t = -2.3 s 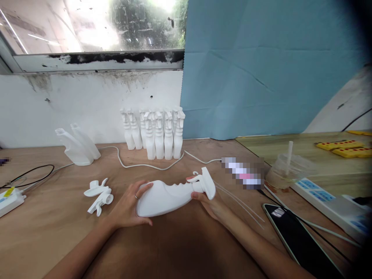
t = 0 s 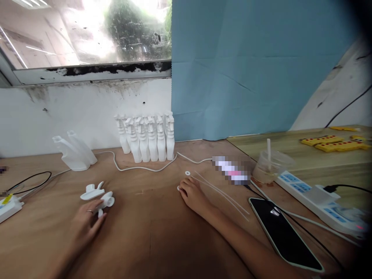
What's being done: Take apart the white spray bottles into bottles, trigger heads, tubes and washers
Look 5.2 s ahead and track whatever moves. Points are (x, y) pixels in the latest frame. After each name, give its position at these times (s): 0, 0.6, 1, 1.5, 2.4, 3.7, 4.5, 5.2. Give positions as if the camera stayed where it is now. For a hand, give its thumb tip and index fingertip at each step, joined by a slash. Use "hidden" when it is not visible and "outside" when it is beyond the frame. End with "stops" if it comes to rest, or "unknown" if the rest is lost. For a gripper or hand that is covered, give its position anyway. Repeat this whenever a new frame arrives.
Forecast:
white trigger head: (105, 202) (165, 191) (163, 191) (163, 193) (163, 194) (163, 193) (166, 195) (167, 196)
thin translucent tube: (225, 193) (225, 193) (225, 193) (225, 193) (225, 193) (222, 189) (202, 186) (201, 183)
small white washer: (179, 187) (177, 181) (167, 188) hidden hidden hidden hidden hidden
left hand: (104, 212)/(105, 201) (163, 190)/(167, 187) (162, 193)/(167, 189) (166, 200)/(167, 193) (165, 200)/(168, 192) (164, 199)/(167, 190) (168, 202)/(170, 190) (168, 203)/(170, 191)
right hand: (181, 188)/(179, 192) (180, 183)/(175, 182) (173, 196)/(164, 189) (172, 198)/(164, 192) (172, 202)/(161, 189) (198, 165)/(195, 164) (173, 189)/(169, 193) (175, 188)/(171, 194)

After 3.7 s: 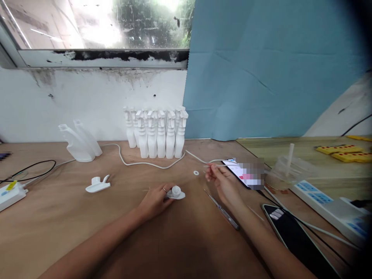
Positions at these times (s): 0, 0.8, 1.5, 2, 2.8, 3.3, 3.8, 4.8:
white trigger head: (176, 193) (179, 196) (180, 197) (179, 196) (178, 197) (177, 197) (179, 204) (213, 182)
thin translucent tube: (238, 194) (218, 189) (216, 185) (214, 183) (206, 174) (199, 169) (172, 175) (174, 178)
left hand: (173, 198)/(176, 189) (176, 202)/(179, 190) (176, 202)/(179, 190) (175, 202)/(179, 190) (176, 203)/(180, 190) (177, 202)/(180, 190) (179, 211)/(178, 196) (85, 154)/(69, 156)
right hand: (212, 166)/(209, 165) (184, 189)/(180, 193) (186, 189)/(182, 194) (185, 190)/(181, 193) (182, 190)/(183, 196) (181, 190)/(184, 196) (193, 198)/(181, 185) (205, 183)/(207, 179)

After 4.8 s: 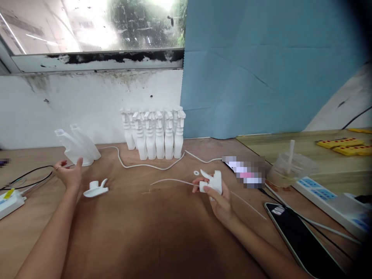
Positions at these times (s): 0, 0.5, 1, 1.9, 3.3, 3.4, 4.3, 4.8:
white plastic bottle body: (76, 150) (74, 151) (90, 150) (137, 180) (155, 193) stops
white trigger head: (212, 183) (194, 185) (214, 172) (233, 174) (200, 183) (199, 183) (198, 186) (198, 186)
thin translucent tube: (173, 181) (160, 186) (196, 158) (195, 162) hidden hidden hidden hidden
left hand: (82, 159)/(65, 162) (94, 160)/(71, 158) (104, 170)/(83, 155) (125, 191)/(127, 173) (138, 205)/(145, 186) (138, 204)/(146, 186) stops
right hand: (205, 185)/(207, 180) (187, 186)/(188, 186) (212, 170)/(209, 164) (233, 167)/(234, 168) (194, 185)/(191, 183) (193, 187)/(191, 182) (191, 187)/(193, 182) (191, 187)/(195, 181)

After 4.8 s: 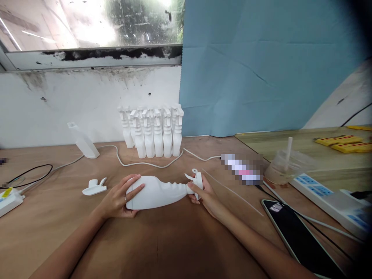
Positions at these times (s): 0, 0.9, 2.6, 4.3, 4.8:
white plastic bottle body: (152, 192) (154, 192) (146, 222) (131, 141) (131, 141)
white trigger head: (196, 184) (198, 183) (190, 174) (125, 116) (125, 116)
white trigger head: (94, 188) (94, 188) (94, 188) (104, 188) (181, 194)
small white washer: (195, 170) (195, 170) hidden (190, 176) (193, 182)
left hand: (137, 204)/(145, 186) (139, 203)/(148, 188) (132, 208)/(142, 200) (106, 191)/(100, 190) (174, 200)/(172, 187)
right hand: (189, 184)/(193, 178) (191, 183)/(195, 180) (193, 191)/(180, 181) (192, 185)/(186, 179) (194, 182)/(191, 183)

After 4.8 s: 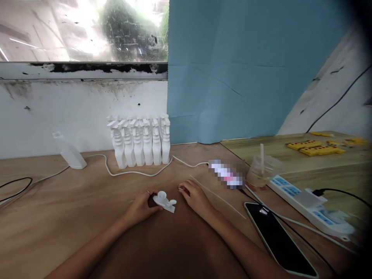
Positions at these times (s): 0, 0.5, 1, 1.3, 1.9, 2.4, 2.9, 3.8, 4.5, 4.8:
thin translucent tube: (220, 198) (220, 198) (220, 198) (220, 198) (220, 198) (218, 197) (202, 190) (199, 172) (186, 174) (177, 179)
small white washer: (180, 189) (160, 199) hidden hidden hidden hidden hidden hidden hidden hidden
left hand: (162, 208)/(160, 195) (162, 212)/(161, 201) (161, 211)/(163, 202) (161, 211)/(164, 205) (161, 211)/(162, 203) (162, 211)/(164, 201) (162, 212)/(163, 201) (165, 214)/(170, 201) (165, 215)/(169, 200) (165, 215)/(167, 208)
right hand: (182, 189)/(178, 190) (167, 204)/(158, 200) (165, 210)/(160, 204) (164, 211)/(159, 203) (165, 211)/(161, 200) (200, 183)/(199, 185) (199, 173)/(196, 164) (172, 194)/(169, 201) (163, 197)/(165, 203) (161, 199)/(163, 207)

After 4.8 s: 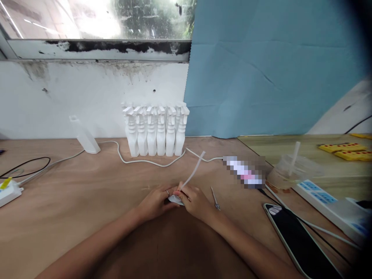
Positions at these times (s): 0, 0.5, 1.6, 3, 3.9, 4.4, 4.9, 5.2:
white plastic bottle body: (85, 137) (85, 137) (83, 141) (156, 184) (164, 189) stops
white trigger head: (176, 199) (178, 194) (202, 175) (200, 178) (198, 182) (198, 182) (199, 182) (200, 178)
thin translucent tube: (194, 172) (158, 172) (166, 169) (188, 181) hidden hidden hidden hidden
left hand: (180, 207)/(181, 200) (177, 203)/(174, 191) (101, 151)/(75, 146) (144, 195)/(149, 176) (150, 201)/(155, 181) stops
right hand: (176, 192)/(178, 199) (178, 201)/(179, 192) (201, 177)/(200, 171) (197, 177)/(197, 173) (192, 184)/(194, 179) (191, 183)/(194, 179) (193, 183)/(196, 180) (198, 182)/(196, 172)

